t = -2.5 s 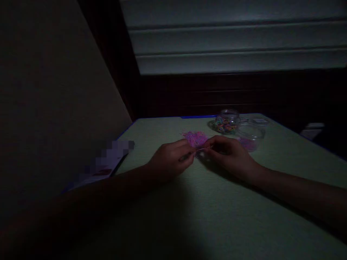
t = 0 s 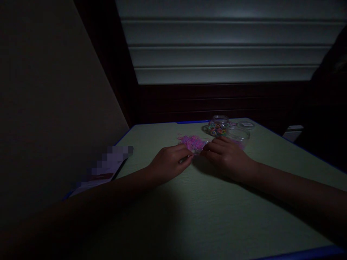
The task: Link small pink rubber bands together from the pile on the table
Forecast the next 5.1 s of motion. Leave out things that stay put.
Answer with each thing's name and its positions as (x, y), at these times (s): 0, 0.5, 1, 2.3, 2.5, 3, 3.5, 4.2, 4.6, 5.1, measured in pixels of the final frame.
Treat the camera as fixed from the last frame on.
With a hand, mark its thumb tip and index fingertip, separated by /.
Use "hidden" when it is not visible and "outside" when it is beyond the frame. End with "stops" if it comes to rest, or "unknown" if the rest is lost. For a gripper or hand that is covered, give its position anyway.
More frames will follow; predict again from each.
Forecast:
linked pink rubber bands: (200, 152) (235, 125) (231, 126) hidden hidden hidden hidden hidden hidden hidden
right hand: (207, 158)/(202, 156) (239, 124)/(240, 128) (232, 127)/(230, 126) (201, 160)/(198, 159) (201, 159)/(199, 160) (203, 155)/(199, 155) stops

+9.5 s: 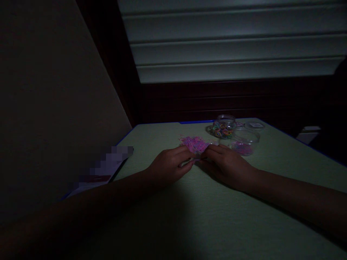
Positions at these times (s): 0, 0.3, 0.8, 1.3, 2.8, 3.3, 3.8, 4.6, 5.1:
linked pink rubber bands: (197, 160) (196, 159) (198, 157) (198, 157) (243, 130) hidden hidden hidden hidden
right hand: (202, 163)/(202, 161) (204, 161)/(202, 160) (206, 160)/(202, 158) (206, 163)/(204, 161) (254, 133)/(252, 137) (222, 152)/(221, 151) (203, 166)/(206, 168) (201, 161)/(200, 163) (207, 158)/(203, 159)

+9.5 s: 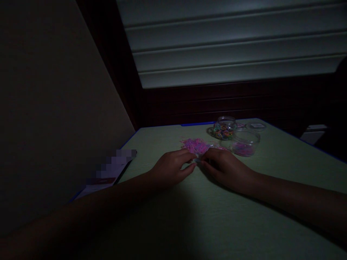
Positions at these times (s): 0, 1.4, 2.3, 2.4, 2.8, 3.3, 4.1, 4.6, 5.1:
linked pink rubber bands: (198, 160) (198, 161) (198, 161) (198, 161) (198, 161) (200, 160) (256, 127) (248, 129) hidden
left hand: (193, 165)/(198, 160) (193, 164)/(196, 164) (193, 164)/(196, 164) (193, 164)/(197, 163) (192, 164)/(196, 164) stops
right hand: (204, 163)/(202, 166) (204, 164)/(203, 167) (205, 164)/(203, 165) (204, 164)/(203, 164) (206, 163)/(205, 164) (210, 166)/(207, 164) (265, 126)/(266, 131) (256, 131)/(257, 136) (211, 164)/(207, 161)

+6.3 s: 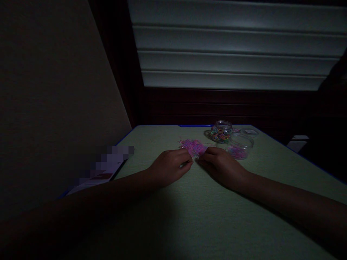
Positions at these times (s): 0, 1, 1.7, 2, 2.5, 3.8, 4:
left hand: (190, 163)/(191, 165) (193, 166)/(197, 158) (194, 168)/(200, 162) (194, 167)/(198, 166) (193, 165)/(196, 163) (195, 168)/(197, 166) (195, 168)/(196, 166)
right hand: (202, 163)/(200, 163) (207, 169)/(204, 168) (207, 173)/(203, 170) (208, 170)/(203, 168) (204, 171)/(199, 161) (205, 170)/(204, 170) (205, 170)/(203, 169)

